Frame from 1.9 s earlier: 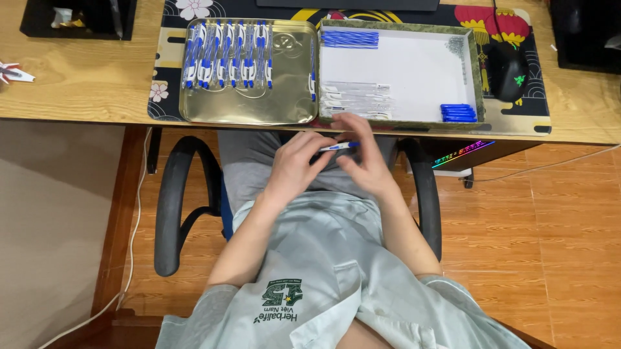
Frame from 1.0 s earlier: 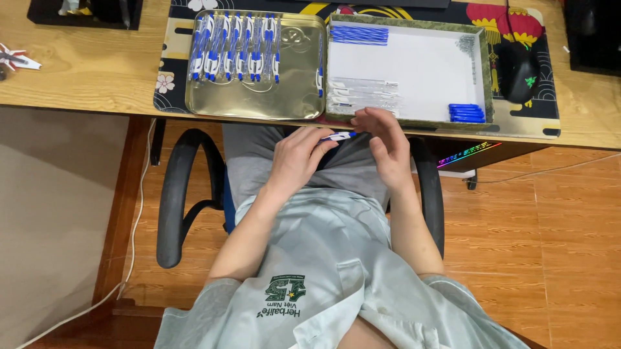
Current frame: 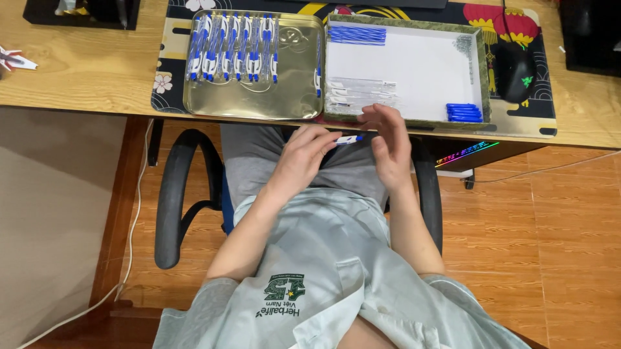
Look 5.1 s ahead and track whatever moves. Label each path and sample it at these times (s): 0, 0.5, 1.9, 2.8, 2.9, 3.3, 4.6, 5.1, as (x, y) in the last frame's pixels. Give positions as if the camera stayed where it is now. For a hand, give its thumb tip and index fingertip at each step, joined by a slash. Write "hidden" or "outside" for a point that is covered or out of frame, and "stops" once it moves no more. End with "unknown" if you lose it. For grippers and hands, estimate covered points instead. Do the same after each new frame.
blue and white click pen: (338, 142) (324, 122) (280, 44) stops
clear pen barrel with white clip: hidden hidden (361, 83) (361, 58) (362, 62) (356, 63) (362, 77) (363, 80)
left hand: (334, 144)/(341, 135) (316, 128)/(323, 119) (337, 53)/(337, 51) (341, 78)/(346, 68) (342, 81)/(349, 70) (338, 84)/(345, 72) (339, 92)/(345, 78) (341, 93)/(348, 80)
right hand: (376, 138)/(376, 104) (369, 139)/(374, 100) (377, 82)/(374, 79) (445, 57)/(450, 52) (450, 51)/(452, 59) (451, 49)/(456, 48) (401, 58)/(402, 56) (401, 60)/(402, 61)

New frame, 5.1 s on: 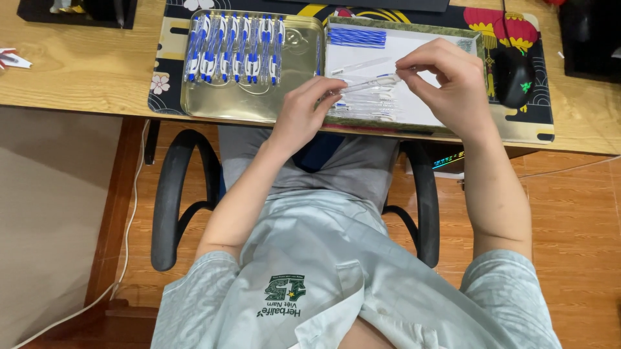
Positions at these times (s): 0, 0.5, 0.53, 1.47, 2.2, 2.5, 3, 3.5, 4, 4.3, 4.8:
clear pen barrel with white clip: (361, 85) (360, 83) (360, 83) (320, 95) (314, 91) (304, 89) (306, 98) (318, 110) (301, 101) (307, 105) (310, 109)
thin blue ink refill: hidden hidden hidden hidden hidden (366, 52) (368, 77) (362, 94) hidden hidden hidden
left hand: (339, 98)/(346, 85) (336, 97)/(343, 85) (336, 97)/(343, 85) (325, 101)/(325, 89) (321, 102)/(320, 89) (308, 97)/(312, 81) (318, 97)/(329, 78) (337, 109)/(342, 97) (316, 97)/(315, 90) (323, 102)/(319, 98) (325, 107)/(323, 102)
right hand: (399, 67)/(400, 69) (400, 66)/(402, 66) (400, 67)/(401, 67) (372, 51)/(372, 48) (377, 46)/(374, 43) (374, 60)/(360, 57) (384, 76)/(369, 79) (375, 94)/(365, 94) (453, 86)/(473, 96) (451, 94)/(468, 106) (446, 110)/(451, 110)

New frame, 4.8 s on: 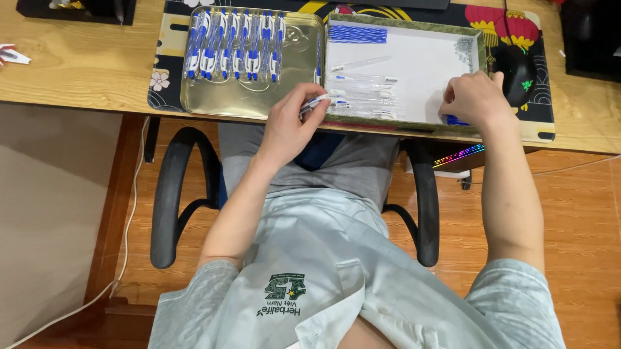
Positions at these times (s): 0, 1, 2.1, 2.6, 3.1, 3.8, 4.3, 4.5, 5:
clear pen barrel with white clip: (310, 106) (330, 123) (327, 135) (339, 152) (331, 143) (321, 150) (304, 143) (304, 138) (298, 139)
blue pen plunger: hidden (368, 106) (350, 124) (361, 150) (353, 137) (316, 118) (293, 100) (285, 100) (282, 98)
left hand: (325, 103)/(323, 98) (351, 119)/(358, 109) (350, 134)/(350, 118) (346, 154)/(352, 145) (336, 143)/(345, 136) (332, 142)/(325, 108) (297, 120)/(275, 82) (300, 122)/(284, 86) (292, 117)/(274, 82)
right hand: (447, 107)/(451, 107) (376, 100)/(381, 90) (357, 123)/(358, 116) (345, 164)/(349, 106) (386, 141)/(395, 88) (406, 116)/(413, 97) (406, 117)/(410, 98) (404, 118)/(405, 99) (398, 119)/(395, 106)

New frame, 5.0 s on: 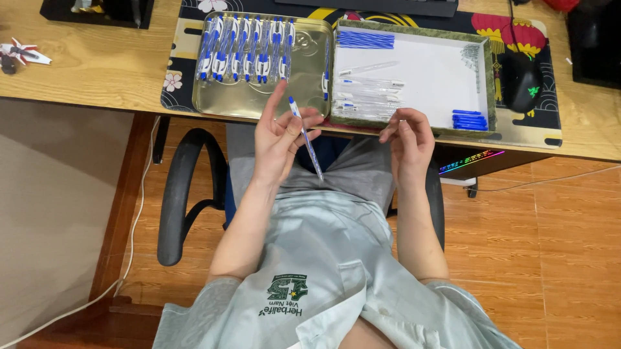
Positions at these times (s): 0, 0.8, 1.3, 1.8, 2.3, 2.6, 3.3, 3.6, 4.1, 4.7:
clear pen barrel with white clip: (307, 139) (301, 83) (310, 67) (306, 62) (301, 56) (297, 51) stops
clear pen barrel with white clip: (369, 68) (369, 68) (369, 68) (369, 68) (366, 67) (369, 46) (332, 105) (325, 116) (324, 116) (332, 109)
left hand: (300, 119)/(284, 85) (300, 89)/(299, 87) (292, 88)/(297, 89) (292, 70)/(294, 73) (308, 57)/(303, 61) (342, 65)/(336, 56) (338, 97)/(344, 102) (331, 109)/(337, 115) (330, 111)/(336, 115) (339, 116)/(348, 108)
right hand: (404, 123)/(401, 110) (404, 122)/(398, 114) (402, 120)/(396, 115) (439, 57)/(429, 54) (378, 71)/(375, 67) (379, 54)/(376, 52) (443, 68)/(453, 70) (449, 70)/(457, 72) (459, 72)/(466, 75) (459, 74)/(453, 65)

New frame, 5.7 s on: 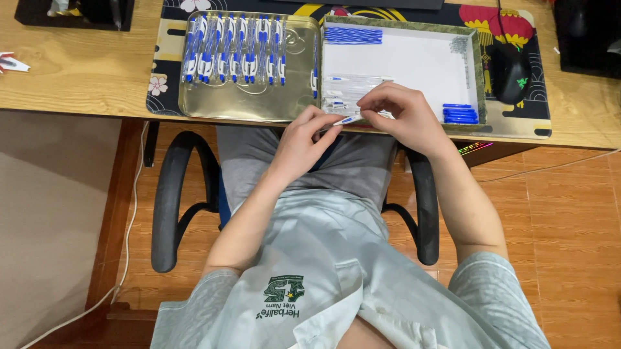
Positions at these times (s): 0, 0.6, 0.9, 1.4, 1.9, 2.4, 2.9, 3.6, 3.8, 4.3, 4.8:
clear pen barrel with white clip: (335, 124) (335, 125) (329, 120) (324, 122) (324, 123) (318, 124) (314, 135) (317, 151) stops
thin blue ink refill: hidden hidden hidden hidden (369, 58) (379, 37) (400, 102) (372, 138) (373, 135) (342, 142) hidden
left hand: (339, 129)/(342, 116) (336, 128)/(340, 117) (331, 126)/(335, 115) (329, 125)/(333, 118) (328, 126)/(331, 119) (319, 132)/(321, 119) (324, 138)/(326, 127) (333, 149)/(341, 139) (331, 147)/(341, 137) (330, 153)/(335, 138) (330, 150)/(334, 141)
right hand: (363, 115)/(359, 105) (364, 119)/(359, 104) (367, 65)/(359, 77) (349, 72)/(357, 50) (383, 54)/(383, 60) (392, 62)/(386, 43) (395, 146)/(399, 99) (419, 129)/(373, 138) (420, 127)/(374, 134) (380, 125)/(367, 128) (452, 96)/(451, 94)

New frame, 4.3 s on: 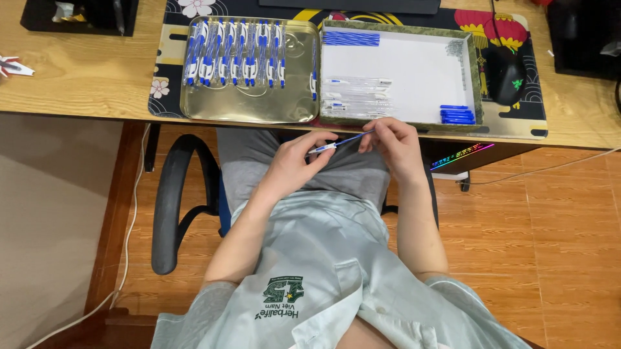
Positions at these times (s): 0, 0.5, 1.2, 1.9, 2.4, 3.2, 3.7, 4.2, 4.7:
clear pen barrel with white clip: (317, 150) (316, 150) (322, 150) (318, 150) (321, 153) (333, 156) (335, 156) (336, 159) (340, 154)
blue pen plunger: hidden hidden hidden (354, 140) (350, 144) (357, 150) (354, 152) (351, 150) (349, 147)
left hand: (330, 152)/(335, 137) (330, 149)/(334, 140) (335, 151)/(339, 144) (337, 149)/(340, 137) (340, 149)/(343, 142) (345, 157)/(349, 147) (343, 157)/(348, 149) (346, 162)/(347, 154) (345, 159)/(351, 147)
right hand: (379, 125)/(366, 127) (450, 96)/(448, 94) (442, 90)/(444, 91) (365, 132)/(366, 128) (358, 144)/(357, 137) (379, 128)/(363, 121) (357, 165)/(347, 109) (331, 178)/(328, 119) (512, 52)/(512, 48)

